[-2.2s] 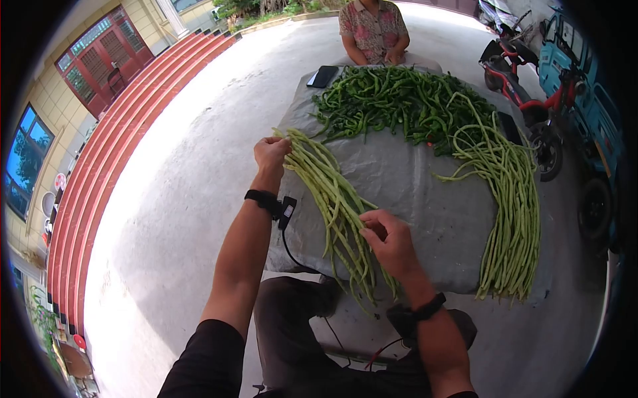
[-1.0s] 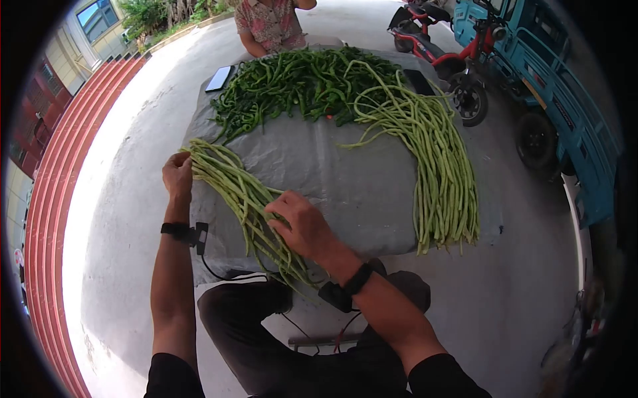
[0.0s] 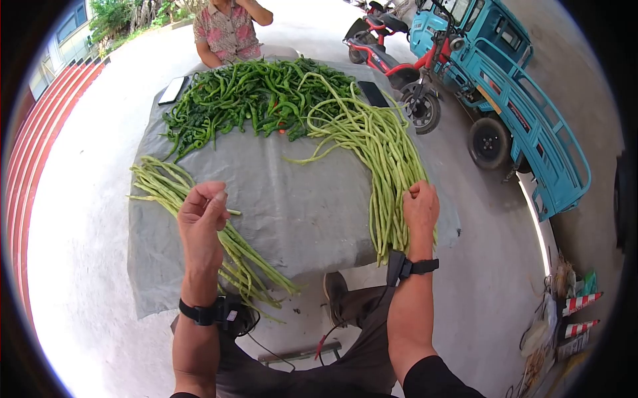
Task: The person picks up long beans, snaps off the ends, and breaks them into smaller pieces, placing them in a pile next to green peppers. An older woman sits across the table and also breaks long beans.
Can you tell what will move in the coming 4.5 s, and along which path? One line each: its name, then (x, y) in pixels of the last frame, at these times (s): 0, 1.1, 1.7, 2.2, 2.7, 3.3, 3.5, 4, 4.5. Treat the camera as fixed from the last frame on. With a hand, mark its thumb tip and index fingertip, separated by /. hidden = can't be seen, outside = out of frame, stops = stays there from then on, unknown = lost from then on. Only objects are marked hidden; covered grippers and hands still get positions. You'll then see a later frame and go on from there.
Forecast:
long pale green bean: hidden (401, 155) (364, 147) (313, 195) (264, 201) (223, 182) (219, 184) (191, 236) (195, 223)
left hand: (222, 195)/(222, 188) (258, 211)/(259, 207) (296, 241)/(302, 213) (277, 233)/(278, 199) (196, 195)/(211, 185) (132, 192)/(142, 177) (130, 191)/(137, 178) (114, 195)/(120, 188) (143, 160)/(145, 163)
right hand: (409, 194)/(415, 193) (417, 163)/(409, 155) (333, 193)/(339, 167) (299, 214)/(299, 201) (302, 220)/(307, 206) (356, 194)/(359, 187) (355, 196)/(358, 190) (317, 273)/(311, 263) (289, 281)/(292, 275)

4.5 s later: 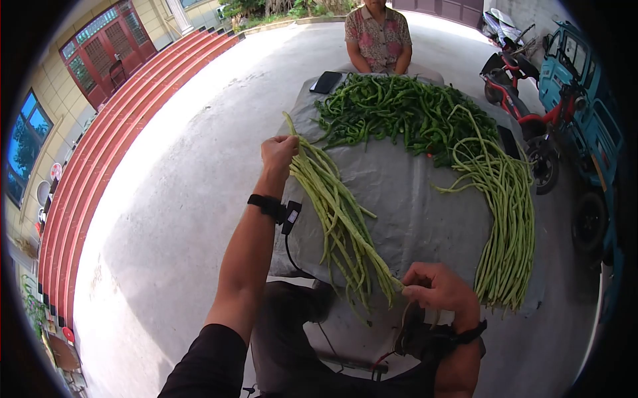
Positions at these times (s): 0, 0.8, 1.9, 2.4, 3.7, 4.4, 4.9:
long green bean with curved tip: hidden hidden hidden (526, 242) (493, 200) (472, 224) (460, 216)
left hand: (297, 137)/(296, 140) (301, 143)/(298, 142) (375, 192)/(376, 192) (362, 191)/(363, 192) (441, 261)/(445, 240) (362, 189)/(377, 188) (322, 169)/(340, 168)
right hand: (405, 292)/(408, 288) (407, 286)/(412, 284) (515, 249)/(518, 249) (518, 255)/(524, 258) (459, 236)/(456, 234) (535, 231)/(530, 221) (550, 239)/(546, 227)

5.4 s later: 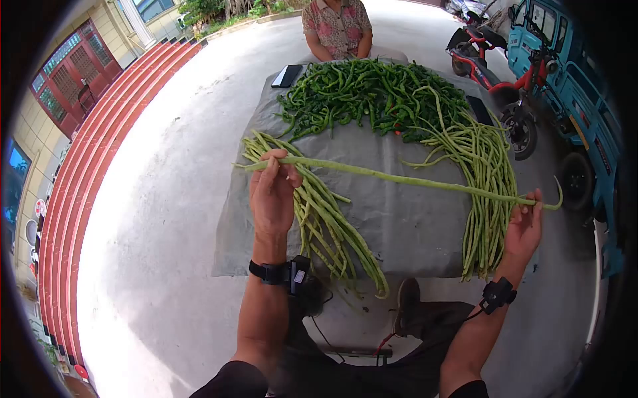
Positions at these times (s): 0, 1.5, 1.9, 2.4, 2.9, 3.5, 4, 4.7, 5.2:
long green bean with curved tip: (401, 179) (405, 188) (394, 205) (410, 129) (395, 225) (370, 188) (356, 182) (359, 212) (331, 261)
left hand: (272, 160)/(283, 153) (265, 157)/(274, 157) (261, 160)/(269, 147) (266, 159)/(261, 142) (277, 158)/(280, 140) (241, 151)/(245, 144) (221, 161)/(224, 162) (236, 136)/(233, 142) (250, 149)/(242, 153)
right hand: (540, 204)/(536, 189) (529, 194)/(522, 191) (533, 202)/(530, 188) (547, 200)/(545, 184) (536, 199)/(532, 183) (522, 192)/(517, 181) (481, 189)/(476, 187) (461, 245)/(454, 236) (406, 306)/(399, 290)

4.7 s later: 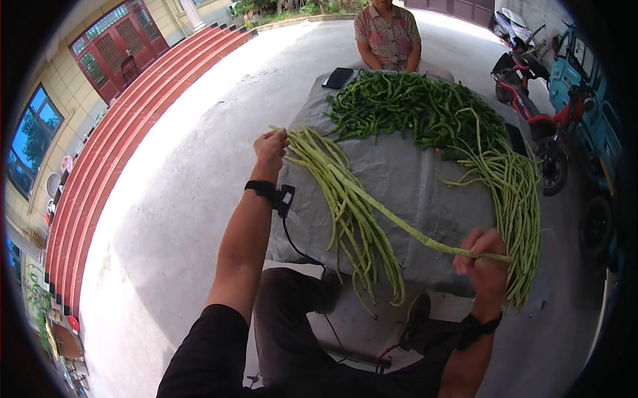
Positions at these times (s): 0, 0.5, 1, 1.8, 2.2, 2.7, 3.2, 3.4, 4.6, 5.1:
long green bean with curved tip: (393, 217) (358, 259) (357, 261) (355, 263) (359, 267) (332, 244) hidden hidden hidden hidden
left hand: (285, 127)/(281, 132) (295, 142)/(286, 145) (293, 147)/(291, 145) (300, 152)/(296, 145) (300, 153)/(296, 146) (300, 153)/(295, 145) (300, 151)/(294, 145) (301, 150)/(296, 146) (384, 184)/(383, 183) (411, 208)/(411, 206)
right hand: (481, 261)/(476, 252) (422, 310)/(418, 295) (422, 294)/(418, 284) (442, 263)/(446, 263) (449, 291)/(455, 283) (460, 283)/(466, 275) (497, 245)/(500, 244) (520, 243)/(522, 242) (524, 234)/(529, 238) (536, 217)/(533, 223)

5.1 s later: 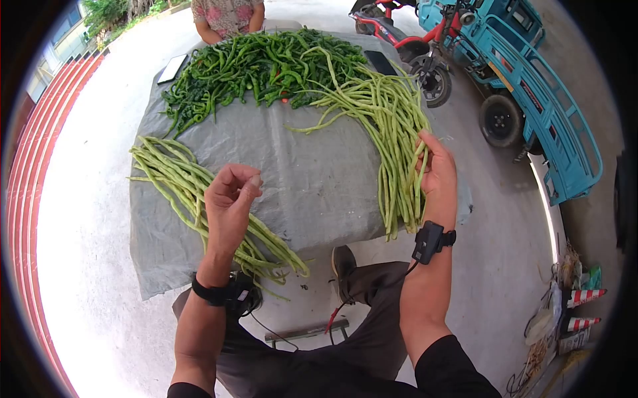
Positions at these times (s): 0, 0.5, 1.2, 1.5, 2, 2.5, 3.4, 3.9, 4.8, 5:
pair of long green beans: (422, 134) (363, 133) (328, 150) (325, 150) (319, 148) (312, 146) (336, 176) (330, 186) (257, 174) (226, 179)
left hand: (257, 179)/(257, 177) (323, 198)/(326, 182) (319, 197)/(330, 201) (313, 193)/(323, 198) (312, 194)/(321, 200) (310, 198)/(320, 203) (267, 199)/(268, 191) (269, 178)/(278, 169) (167, 157)/(179, 149) (165, 158)/(178, 152)
right hand: (424, 131)/(423, 138) (359, 140)/(354, 146) (318, 164)/(319, 157) (310, 164)/(314, 159) (312, 157)/(310, 153) (307, 157)/(302, 157) (295, 197)/(294, 189) (287, 182)/(286, 177) (310, 185)/(306, 171) (308, 188)/(302, 175)

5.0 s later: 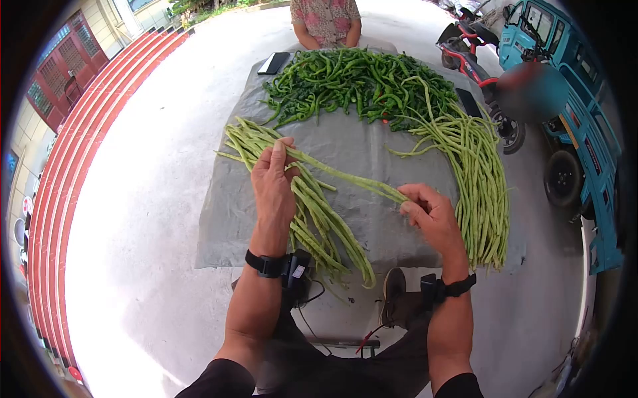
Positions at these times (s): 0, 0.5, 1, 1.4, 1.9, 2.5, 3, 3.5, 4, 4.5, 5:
pair of long green beans: (354, 180) (311, 190) (294, 176) (296, 171) (297, 174) (311, 186) (330, 205) (330, 205) (330, 205) hidden hidden
long green bean: hidden hidden hidden hidden hidden hidden hidden hidden (487, 189) (487, 170) (451, 166)
left hand: (278, 144)/(291, 142) (252, 149)/(263, 147) (239, 126)/(241, 134) (245, 123)/(243, 132) (244, 126)/(230, 128) (245, 129)/(239, 126) (244, 127)/(241, 123) (354, 168)/(355, 164) (342, 178)/(344, 174) (359, 191)/(359, 184) (388, 209)/(390, 202)
right hand: (406, 206)/(402, 194) (380, 220)/(382, 214) (329, 211)/(337, 207) (323, 204)/(328, 199) (327, 209)/(327, 198) (336, 216)/(336, 209) (434, 181)/(438, 176) (474, 210)/(479, 207) (473, 211)/(477, 210) (495, 193)/(497, 196) (451, 178)/(446, 173)

